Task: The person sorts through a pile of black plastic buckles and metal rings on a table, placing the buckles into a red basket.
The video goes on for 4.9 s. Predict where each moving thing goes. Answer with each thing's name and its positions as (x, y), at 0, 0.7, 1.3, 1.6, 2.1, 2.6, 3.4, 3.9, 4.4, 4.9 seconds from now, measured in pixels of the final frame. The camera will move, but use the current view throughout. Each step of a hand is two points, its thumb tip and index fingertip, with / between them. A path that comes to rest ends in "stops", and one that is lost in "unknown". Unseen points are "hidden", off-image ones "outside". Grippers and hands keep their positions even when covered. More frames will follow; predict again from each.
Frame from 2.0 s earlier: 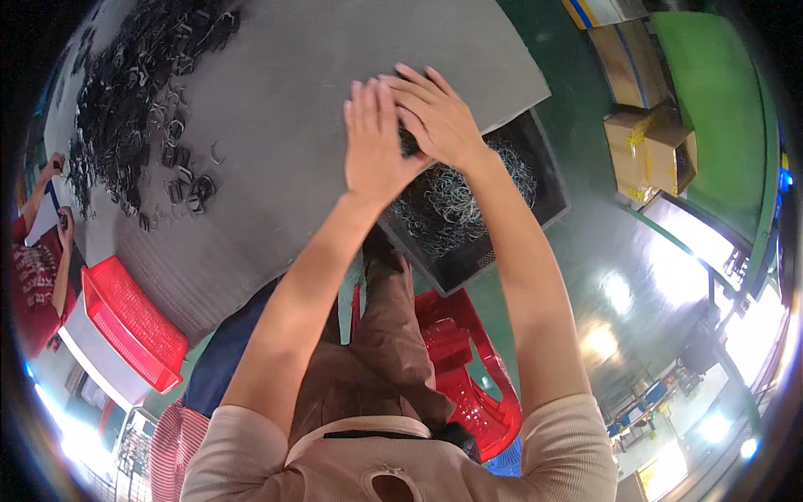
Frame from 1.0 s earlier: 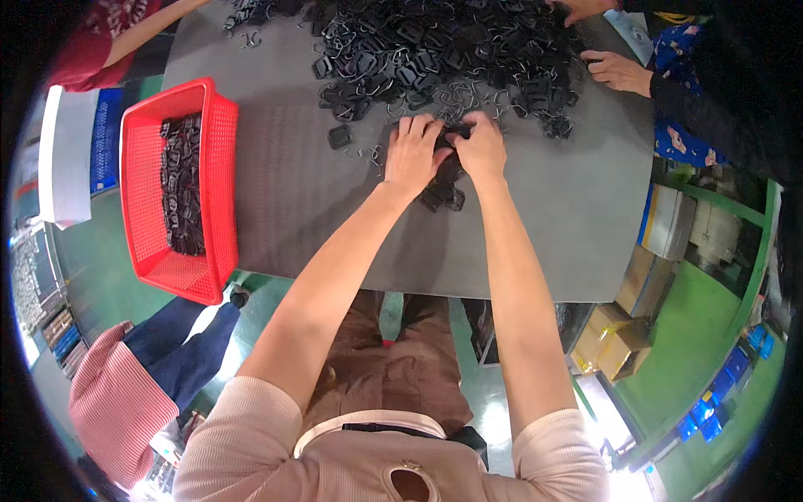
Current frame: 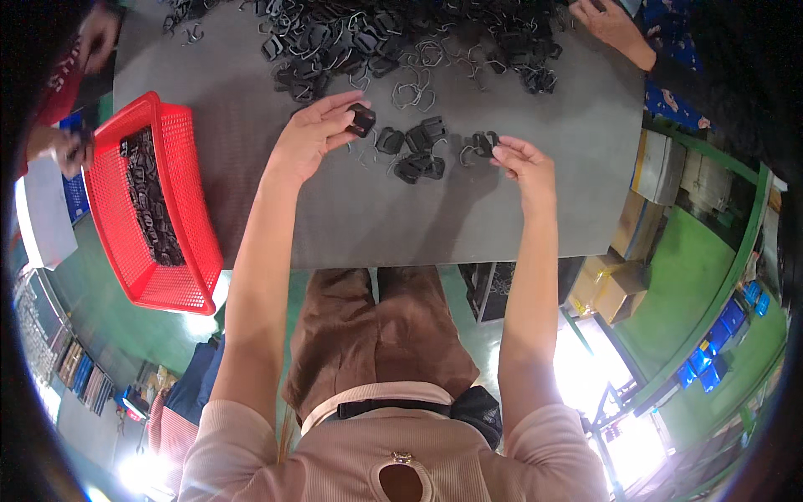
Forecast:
stack of black buckles: (360, 120) (379, 140) (369, 173) (394, 167) (302, 210) (172, 234) hidden hidden hidden hidden
stack of black buckles: (484, 144) (422, 129) (414, 158) (469, 147) (443, 156) (161, 217) hidden hidden hidden hidden
bunch of metal rings: (415, 88) (415, 88) (415, 88) (415, 88) (415, 88) (415, 88) (415, 88) (419, 102) (439, 124) (429, 127)
black plastic buckle: hidden hidden hidden hidden hidden hidden hidden hidden (414, 102) (374, 79)
left hand: (350, 114)/(359, 96) (394, 144)/(369, 131) (390, 151)/(386, 150) (405, 172)/(388, 161) (295, 196)/(301, 184) (174, 227)/(173, 221) (133, 196)/(132, 191) (411, 122)/(397, 89) (417, 137)/(413, 105) (366, 73)/(364, 68)
right hand: (497, 151)/(500, 143) (412, 134)/(438, 130) (423, 172)/(426, 155) (450, 148)/(457, 146) (432, 167)/(451, 151) (166, 220)/(162, 208) (182, 207)/(176, 199) (431, 102)/(433, 74) (478, 102)/(484, 75) (359, 188)/(349, 162)

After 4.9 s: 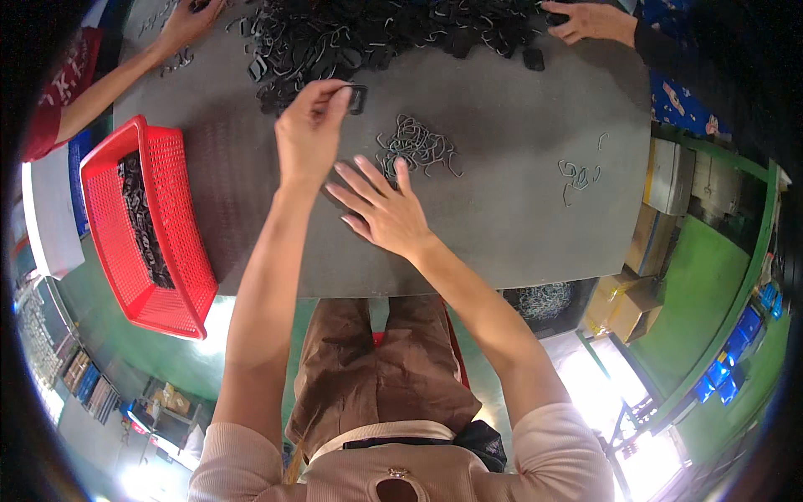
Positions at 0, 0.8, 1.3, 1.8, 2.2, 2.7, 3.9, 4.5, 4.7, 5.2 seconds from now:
bunch of metal rings: (415, 146) (575, 200) hidden hidden hidden hidden hidden hidden hidden hidden
black plastic buckle: (354, 98) (353, 180) (377, 184) (144, 242) hidden hidden hidden hidden hidden hidden
handful of black buckles and rings: hidden hidden hidden hidden hidden (315, 85) (319, 145) stops
stack of black buckles: hidden hidden hidden hidden hidden hidden (293, 121) (250, 93) (282, 91) (277, 107)
stack of black buckles: hidden hidden hidden hidden hidden hidden (432, 70) (364, 46) (351, 58) (364, 82)
left hand: (344, 92)/(343, 87) (349, 167)/(350, 163) (375, 170)/(376, 168) (147, 239)/(149, 234) (160, 230)/(152, 215) (316, 78)/(308, 74) (287, 94)/(290, 97) (266, 79)/(266, 85) (292, 89)/(275, 90) (281, 79)/(288, 86)
right hand: (348, 215)/(336, 187) (580, 177)/(600, 173) (597, 217)/(617, 215) (563, 276)/(580, 270) (431, 94)/(437, 67) (329, 113)/(332, 62) (419, 66)/(422, 66) (343, 55)/(364, 43) (334, 75)/(357, 64) (351, 94)/(367, 89)

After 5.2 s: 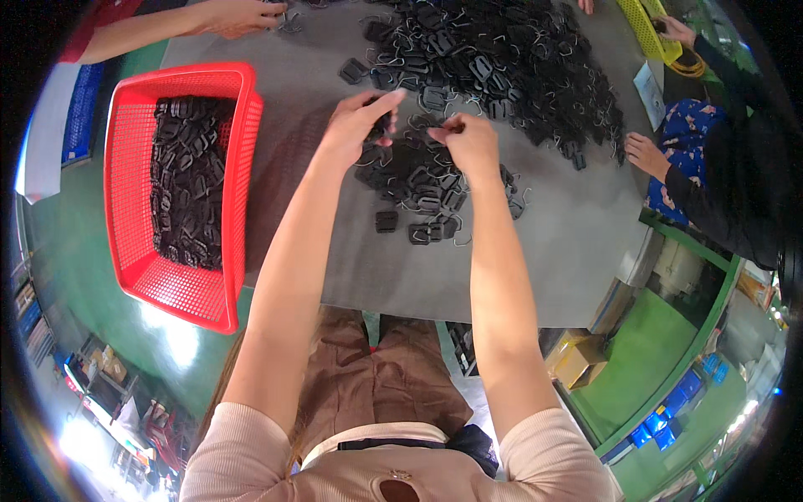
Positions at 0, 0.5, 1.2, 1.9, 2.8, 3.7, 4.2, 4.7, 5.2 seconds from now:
stack of black buckles: (379, 120) (414, 93) (184, 222) hidden hidden hidden hidden hidden hidden
stack of black buckles: (453, 129) (501, 110) (196, 189) hidden hidden hidden hidden hidden hidden
stack of black buckles: hidden hidden hidden hidden hidden (504, 196) (421, 181) (397, 142) (324, 147)
stack of black buckles: hidden hidden hidden hidden hidden (516, 169) (461, 149) (500, 191) (457, 157)
left hand: (398, 98)/(394, 105) (428, 104)/(417, 92) (193, 215)/(182, 212) (486, 168)/(486, 154) (465, 148)/(461, 130) (506, 210)/(502, 190) (438, 177)/(436, 177) (401, 146)/(388, 130) (326, 124)/(336, 123)
right hand: (439, 135)/(452, 135) (488, 114)/(508, 110) (186, 206)/(190, 194) (503, 188)/(516, 177) (530, 196)/(533, 189) (507, 171)/(524, 169) (455, 157)/(466, 143) (484, 170)/(485, 170) (435, 162)/(444, 157)

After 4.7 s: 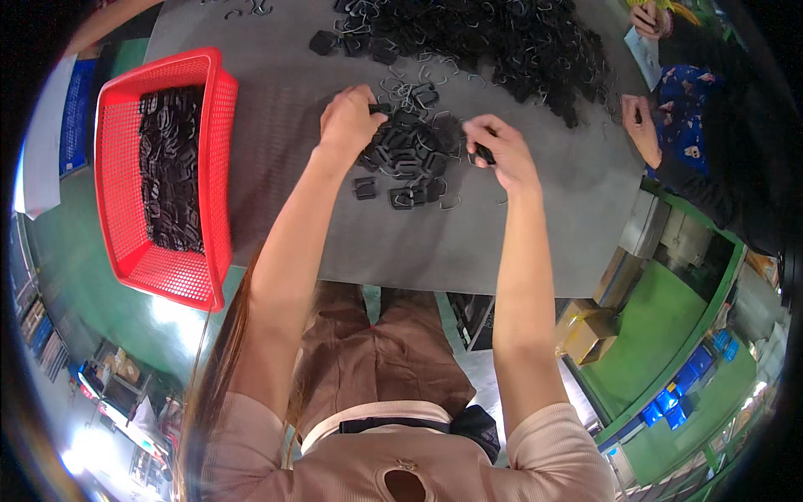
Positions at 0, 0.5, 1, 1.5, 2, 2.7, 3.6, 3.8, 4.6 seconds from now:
stack of black buckles: (376, 110) (297, 118) (332, 202) (327, 207) (179, 209) hidden hidden hidden hidden
stack of black buckles: (484, 151) (436, 118) (382, 143) (433, 120) (181, 176) hidden hidden hidden hidden
stack of black buckles: hidden hidden hidden hidden hidden (353, 135) (396, 83) (394, 81) (325, 107)
stack of black buckles: hidden hidden hidden hidden hidden (390, 126) (499, 138) (479, 139) (448, 118)
left hand: (380, 113)/(367, 99) (297, 95)/(307, 94) (341, 205)/(323, 190) (324, 193)/(337, 188) (167, 193)/(180, 195) (359, 142)/(343, 128) (408, 96)/(385, 70) (402, 91)/(383, 71) (338, 105)/(326, 102)
right hand: (465, 129)/(467, 130) (414, 125)/(423, 119) (370, 148)/(378, 138) (404, 105)/(414, 109) (182, 184)/(192, 174) (381, 133)/(392, 121) (496, 129)/(491, 121) (470, 120)/(468, 118) (434, 117)/(432, 108)

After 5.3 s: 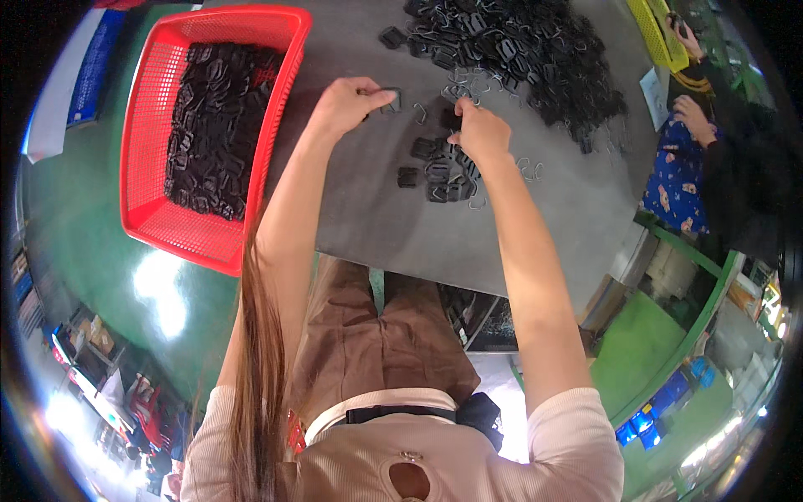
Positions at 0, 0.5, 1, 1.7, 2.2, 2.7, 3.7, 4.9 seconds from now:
stack of black buckles: (384, 99) (226, 106) hidden hidden hidden hidden hidden hidden
stack of black buckles: (454, 122) (458, 113) (393, 81) hidden hidden hidden hidden hidden
stack of black buckles: hidden hidden hidden (379, 150) (389, 137) (202, 166) hidden hidden
stack of black buckles: hidden hidden hidden (438, 150) (440, 143) (222, 146) hidden hidden
stack of black buckles: hidden hidden hidden hidden hidden hidden (450, 184) (443, 144)
left hand: (394, 95)/(379, 99) (232, 96)/(227, 107) (376, 159)/(379, 142) (401, 156)/(394, 147) (397, 143)/(385, 134) (214, 162)/(196, 150) (452, 148)/(439, 150) (457, 129)/(453, 129)
right hand: (455, 137)/(461, 112) (456, 126)/(463, 105) (363, 110)/(377, 93) (437, 174)/(445, 133) (422, 153)/(434, 140) (233, 152)/(231, 129) (530, 205)/(530, 198) (471, 200)/(483, 200)

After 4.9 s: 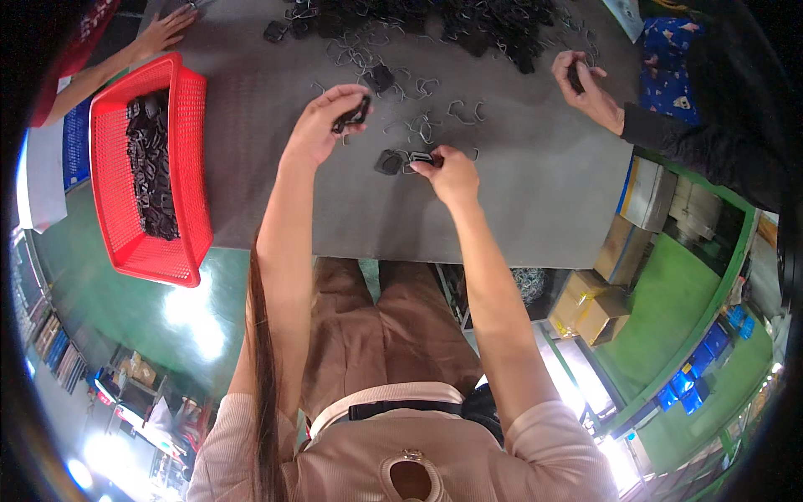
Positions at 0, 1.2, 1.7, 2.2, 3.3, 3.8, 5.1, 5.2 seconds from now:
stack of black buckles: (351, 115) (345, 135) (149, 180) hidden hidden hidden hidden hidden
bunch of metal rings: (391, 85) (391, 85) (353, 90) (334, 105) stops
stack of black buckles: hidden hidden hidden (325, 132) (284, 132) (308, 57) (290, 110) (290, 104)
left hand: (362, 96)/(364, 97) (334, 105)/(346, 113) (136, 158)/(147, 152) (302, 131)/(299, 115) (288, 118)/(298, 114) (330, 39)/(312, 34) (275, 83)/(290, 80) (273, 83)/(289, 80)
right hand: (420, 166)/(436, 163) (444, 107)/(471, 88) (336, 76)/(350, 43) (440, 149)/(465, 134) (371, 65)/(403, 27) (385, 38)/(389, 20) (325, 68)/(345, 53) (329, 65)/(350, 51)

